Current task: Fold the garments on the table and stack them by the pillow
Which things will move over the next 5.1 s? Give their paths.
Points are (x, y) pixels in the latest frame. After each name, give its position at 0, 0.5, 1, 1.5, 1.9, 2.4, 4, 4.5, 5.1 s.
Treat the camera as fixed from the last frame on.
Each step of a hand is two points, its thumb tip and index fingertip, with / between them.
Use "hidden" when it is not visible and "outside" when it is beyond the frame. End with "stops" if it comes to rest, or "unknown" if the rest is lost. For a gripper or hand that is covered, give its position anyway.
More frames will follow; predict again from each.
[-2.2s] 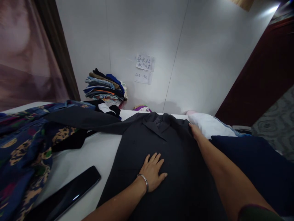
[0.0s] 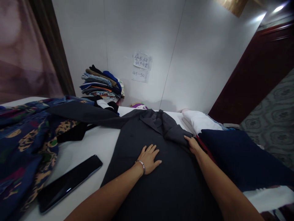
dark grey long-sleeved jacket: hidden (156, 154) (156, 154) (157, 155) (155, 155) (157, 154) (153, 155) (147, 156) (146, 151)
left hand: (161, 162)/(160, 151) (161, 161)/(159, 151) (158, 155)/(156, 145) (154, 147)/(148, 137) (154, 144)/(150, 144) (155, 148)/(152, 142) (130, 74)/(126, 68) unknown

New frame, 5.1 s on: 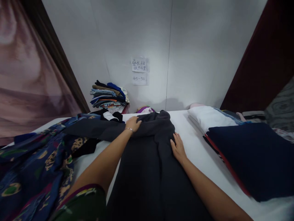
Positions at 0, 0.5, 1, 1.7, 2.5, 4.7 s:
dark grey long-sleeved jacket: (152, 157) (156, 152) (155, 153) (155, 158) (157, 166) (149, 165)
left hand: (141, 121)/(140, 119) (146, 119)/(145, 121) (164, 130)/(163, 124) (177, 157)/(172, 146) (170, 180)/(166, 162) (133, 144)/(136, 134)
right hand: (171, 140)/(172, 134) (166, 145)/(169, 140) (166, 148)/(171, 141) (170, 149)/(172, 141) (179, 191)/(175, 171) unknown

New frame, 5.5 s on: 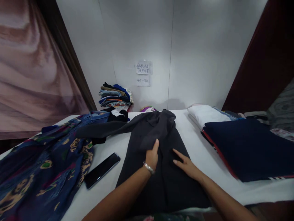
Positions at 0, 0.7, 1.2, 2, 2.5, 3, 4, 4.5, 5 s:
dark grey long-sleeved jacket: (155, 153) (157, 153) (157, 152) (153, 146) (154, 146) (153, 149) (153, 152) stops
right hand: (174, 161)/(172, 149) (182, 147)/(177, 138) (182, 142)/(183, 134) (160, 124)/(163, 121) (163, 122)/(165, 120) unknown

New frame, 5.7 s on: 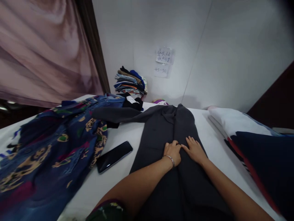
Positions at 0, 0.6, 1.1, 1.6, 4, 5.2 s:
dark grey long-sleeved jacket: (169, 150) (167, 148) (166, 147) (169, 146) (186, 153) (181, 146)
left hand: (178, 154)/(182, 148) (128, 123)/(131, 117) (116, 110)/(116, 108) (133, 93)/(132, 93) (172, 123)/(174, 126) (178, 109)/(177, 108)

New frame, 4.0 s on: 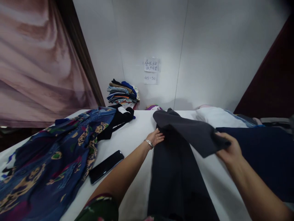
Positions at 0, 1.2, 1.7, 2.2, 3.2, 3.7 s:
dark grey long-sleeved jacket: (174, 155) (171, 148) (170, 146) (169, 142) (172, 148) (173, 154)
left hand: (159, 128)/(161, 131) (166, 114)/(165, 113) (163, 113)/(162, 112) (165, 115)/(163, 112) (173, 129)/(173, 126) (161, 156)/(158, 148)

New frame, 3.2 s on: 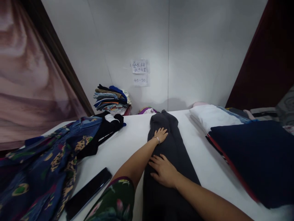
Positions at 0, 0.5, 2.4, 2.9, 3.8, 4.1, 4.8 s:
dark grey long-sleeved jacket: (168, 156) (169, 163) (146, 170) (144, 178) (141, 182) stops
left hand: (167, 134)/(167, 130) (156, 169)/(152, 158) (97, 219)/(120, 187) unknown
right hand: (151, 176)/(148, 163) (154, 174)/(147, 167) (175, 133)/(176, 131) (218, 191)/(215, 183) (191, 151)/(190, 143) (187, 136)/(185, 133) (181, 144)/(182, 145)

